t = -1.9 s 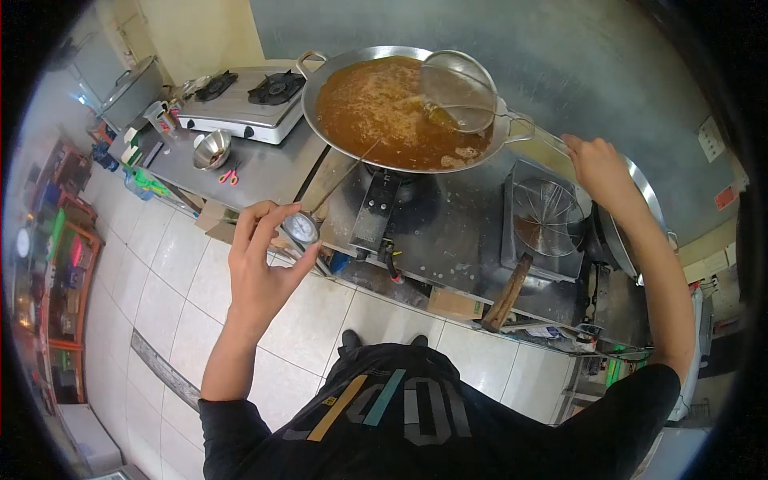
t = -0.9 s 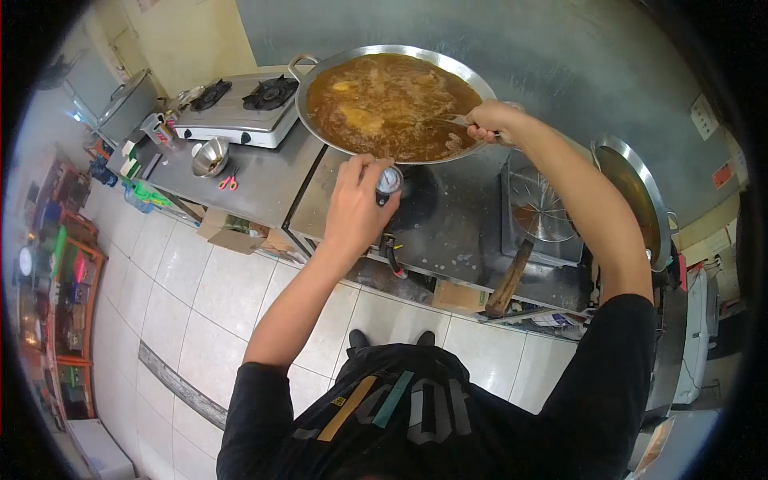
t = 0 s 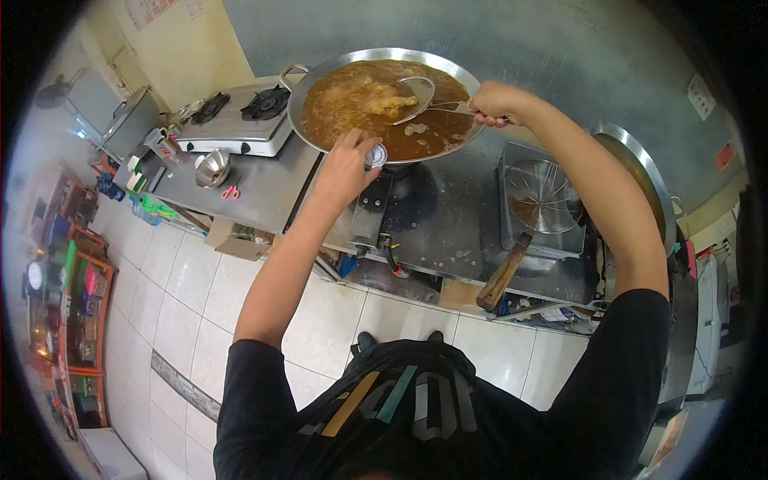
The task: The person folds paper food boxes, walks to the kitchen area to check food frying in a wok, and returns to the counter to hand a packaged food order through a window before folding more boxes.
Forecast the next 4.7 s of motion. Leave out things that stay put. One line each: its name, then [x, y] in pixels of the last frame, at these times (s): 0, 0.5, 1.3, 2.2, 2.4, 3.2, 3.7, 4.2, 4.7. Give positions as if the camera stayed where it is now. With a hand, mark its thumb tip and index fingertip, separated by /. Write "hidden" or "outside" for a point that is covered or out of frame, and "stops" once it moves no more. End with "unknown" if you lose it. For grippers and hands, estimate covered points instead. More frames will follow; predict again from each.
fine mesh skimmer with metal handle: [404, 100] [409, 85] [446, 74] [563, 176] [549, 186] [530, 188] [530, 188] hidden hidden
left hand: [375, 166]/[378, 138] [366, 251]/[365, 243] [355, 257]/[364, 258] [360, 252]/[356, 255] [358, 258]/[359, 262] [309, 409]/[310, 408] [197, 346]/[201, 345] [185, 389]/[189, 388] [114, 284]/[115, 286]
right hand: [472, 106]/[473, 112] [507, 94]/[502, 91] [527, 123]/[525, 132] [575, 270]/[575, 265] [561, 262]/[560, 258] [501, 361]/[499, 367] [346, 364]/[354, 368] [188, 266]/[197, 267] [170, 258]/[175, 259]

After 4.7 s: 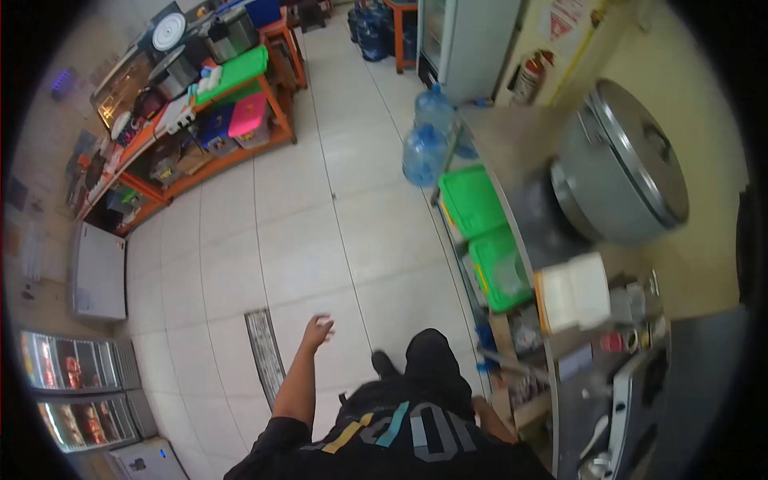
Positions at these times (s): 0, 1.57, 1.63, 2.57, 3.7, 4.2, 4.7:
left hand: [331, 321]/[327, 316] [297, 60]/[295, 67] [297, 57]/[295, 64] [277, 26]/[278, 30] [217, 36]/[219, 37] [172, 52]/[171, 53] [175, 46]/[176, 45]
right hand: [459, 397]/[460, 399] [366, 30]/[367, 31] [358, 20]/[358, 20] [314, 1]/[315, 2] [199, 25]/[199, 26] [187, 34]/[189, 33] [191, 36]/[192, 36]

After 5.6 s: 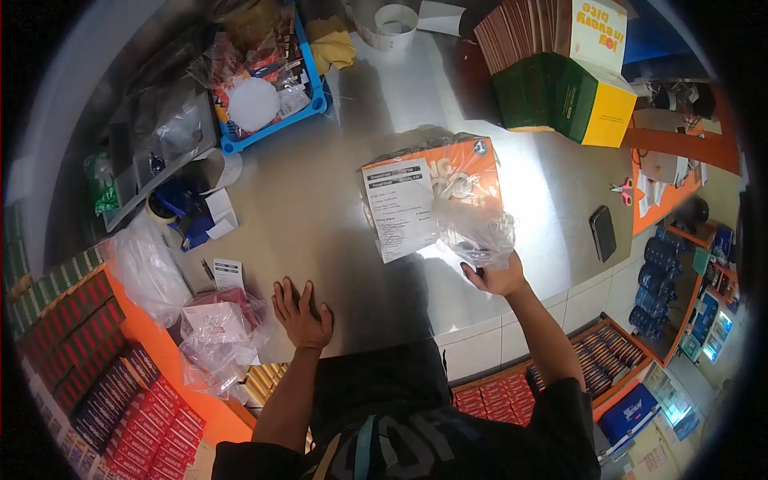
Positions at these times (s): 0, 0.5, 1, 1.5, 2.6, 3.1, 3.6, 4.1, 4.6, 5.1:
bagged orange and black food box with receipt: [437, 198] [437, 198] [437, 198] [421, 206] outside outside outside outside hidden hidden
left hand: [322, 302]/[307, 280] [322, 302]/[307, 280] [321, 310]/[304, 286] [314, 319]/[299, 302] outside outside outside outside unknown
right hand: [469, 265]/[465, 242] [471, 264]/[469, 245] [472, 261]/[484, 229] [453, 251]/[459, 224] outside unknown

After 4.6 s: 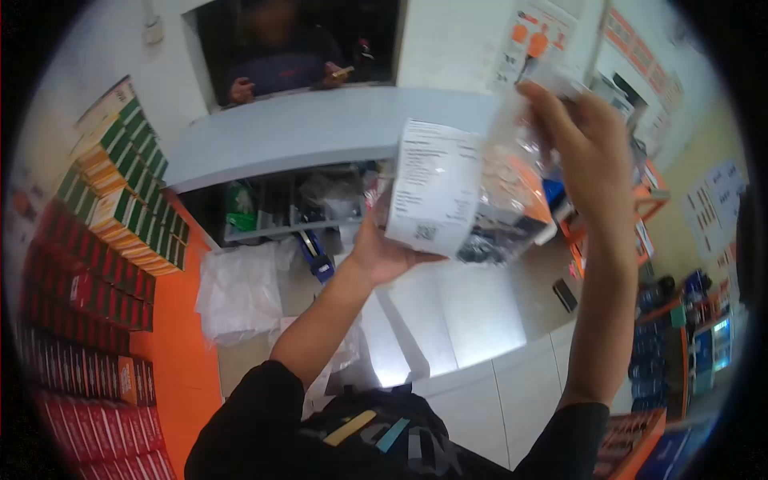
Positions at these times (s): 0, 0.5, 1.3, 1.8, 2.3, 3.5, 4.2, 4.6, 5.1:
bagged orange and black food box with receipt: [462, 198] [328, 76] [288, 72] [244, 93] [244, 93] hidden hidden hidden hidden
yellow and green paper food box with white inside: [543, 225] [543, 225] [543, 225] [543, 225] [543, 225] [543, 225] [542, 210] [542, 209] [570, 204]
left hand: [384, 187]/[433, 183] [281, 92]/[311, 87] [254, 93]/[276, 92] [364, 339]/[366, 345] [502, 347]/[496, 344] [603, 290]/[599, 294] [545, 225]/[539, 228] [543, 221]/[539, 223] [568, 208]/[560, 204]
right hand: [539, 91]/[531, 99] outside [277, 8]/[290, 10] [475, 334]/[473, 338] [499, 465]/[502, 462] [612, 370]/[608, 371] [610, 348]/[605, 352] [603, 347]/[600, 351] [602, 334]/[600, 337]

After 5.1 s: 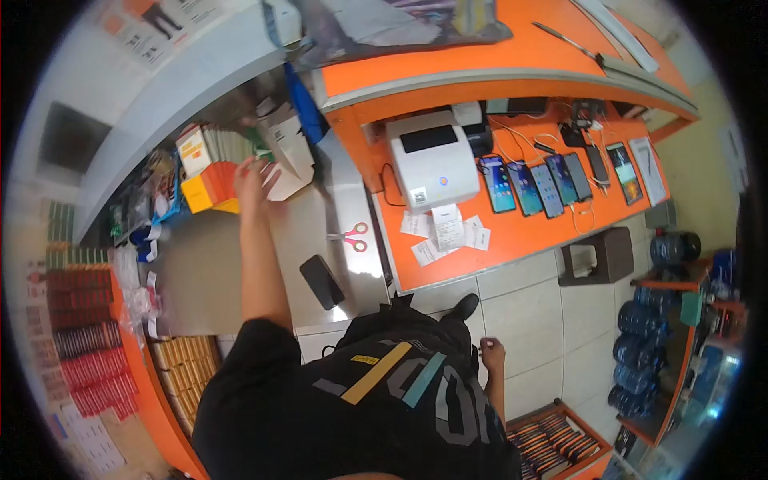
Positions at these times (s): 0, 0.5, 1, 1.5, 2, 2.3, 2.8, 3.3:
yellow and green paper food box with white inside: [282, 142] [396, 275] [528, 331] [549, 338] [551, 348] [546, 346] [552, 329] [586, 318]
left hand: [263, 157]/[254, 153] [327, 318]/[327, 281] [515, 365]/[505, 325] [526, 346]/[525, 335] [540, 346]/[537, 339] [537, 349]/[534, 345] [544, 336]/[546, 333] [528, 323]/[525, 326]
right hand: [481, 337]/[483, 338] [443, 304]/[455, 279] [532, 332]/[529, 327] [562, 321]/[557, 312] [568, 339]/[562, 335] [566, 344]/[564, 339] [563, 340]/[562, 328] [593, 299]/[598, 289]

